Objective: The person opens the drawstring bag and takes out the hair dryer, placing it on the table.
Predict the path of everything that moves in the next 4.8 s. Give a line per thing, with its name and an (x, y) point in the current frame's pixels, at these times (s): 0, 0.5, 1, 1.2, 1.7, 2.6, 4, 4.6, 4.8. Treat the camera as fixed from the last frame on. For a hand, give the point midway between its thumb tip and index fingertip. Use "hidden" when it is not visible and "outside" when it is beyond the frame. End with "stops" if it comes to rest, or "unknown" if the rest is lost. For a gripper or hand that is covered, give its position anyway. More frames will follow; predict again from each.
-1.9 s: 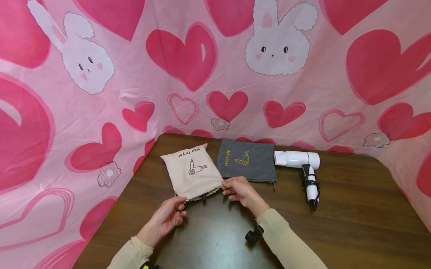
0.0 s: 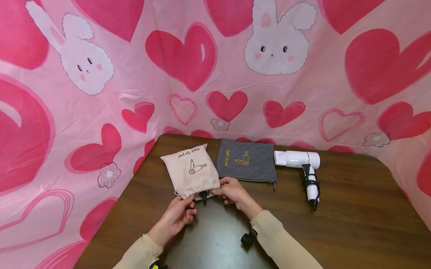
left hand: (192, 198) (191, 197) (189, 197) (189, 197) (190, 198) (187, 199) (181, 202) stops
right hand: (214, 190) (216, 187) (218, 187) (219, 187) (216, 188) (221, 187) stops

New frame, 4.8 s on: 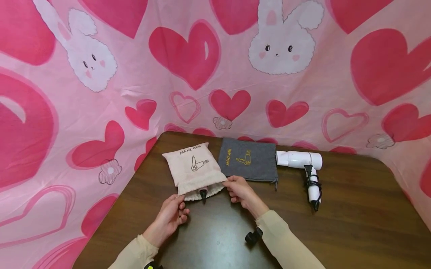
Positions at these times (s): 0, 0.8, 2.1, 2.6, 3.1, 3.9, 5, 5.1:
left hand: (182, 200) (180, 202) (182, 202) (180, 203) (187, 204) (171, 161) (180, 147) (180, 149)
right hand: (223, 184) (227, 183) (230, 184) (229, 182) (232, 181) (222, 197) (210, 203) (209, 203)

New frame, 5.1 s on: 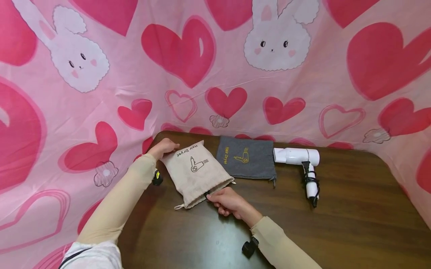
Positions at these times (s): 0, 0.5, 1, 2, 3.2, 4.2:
pink hair dryer with black cord: (207, 194) (207, 193) (207, 193) (213, 191) (216, 191) (218, 191)

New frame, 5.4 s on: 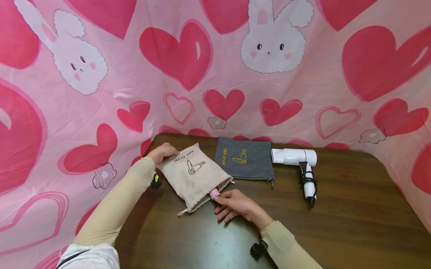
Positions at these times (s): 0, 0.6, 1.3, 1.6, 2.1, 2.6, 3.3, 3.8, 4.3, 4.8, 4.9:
right hand: (213, 204) (211, 199) (210, 198) (210, 196) (211, 195) (213, 195) (214, 197) (216, 197) (217, 197) stops

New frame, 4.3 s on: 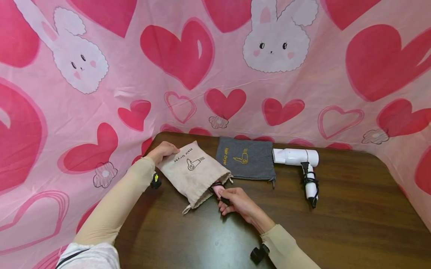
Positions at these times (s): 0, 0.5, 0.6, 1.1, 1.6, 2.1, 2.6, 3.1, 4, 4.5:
right hand: (218, 198) (219, 200) (219, 200) (220, 201) (221, 202) (223, 203) (224, 204) (227, 203) stops

